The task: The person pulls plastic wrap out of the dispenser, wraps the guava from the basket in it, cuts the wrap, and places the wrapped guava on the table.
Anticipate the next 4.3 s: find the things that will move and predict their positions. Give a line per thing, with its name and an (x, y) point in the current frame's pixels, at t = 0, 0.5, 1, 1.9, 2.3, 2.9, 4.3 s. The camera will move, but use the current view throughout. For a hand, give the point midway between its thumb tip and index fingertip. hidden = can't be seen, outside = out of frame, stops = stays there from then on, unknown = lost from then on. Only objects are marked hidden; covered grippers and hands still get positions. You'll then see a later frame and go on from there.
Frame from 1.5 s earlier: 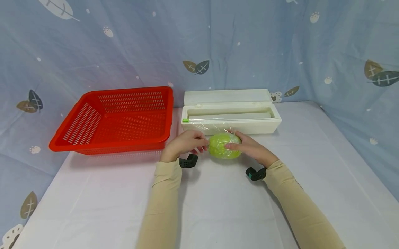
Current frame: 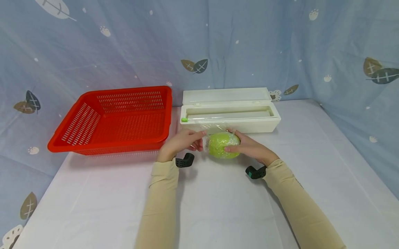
left hand: (203, 141) (206, 129) (211, 134) (219, 135) (220, 132) stops

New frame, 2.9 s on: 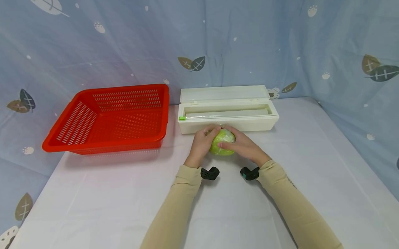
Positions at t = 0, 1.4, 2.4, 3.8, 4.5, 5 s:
left hand: (219, 127) (218, 128) (224, 139) (227, 141) (223, 137) (218, 134)

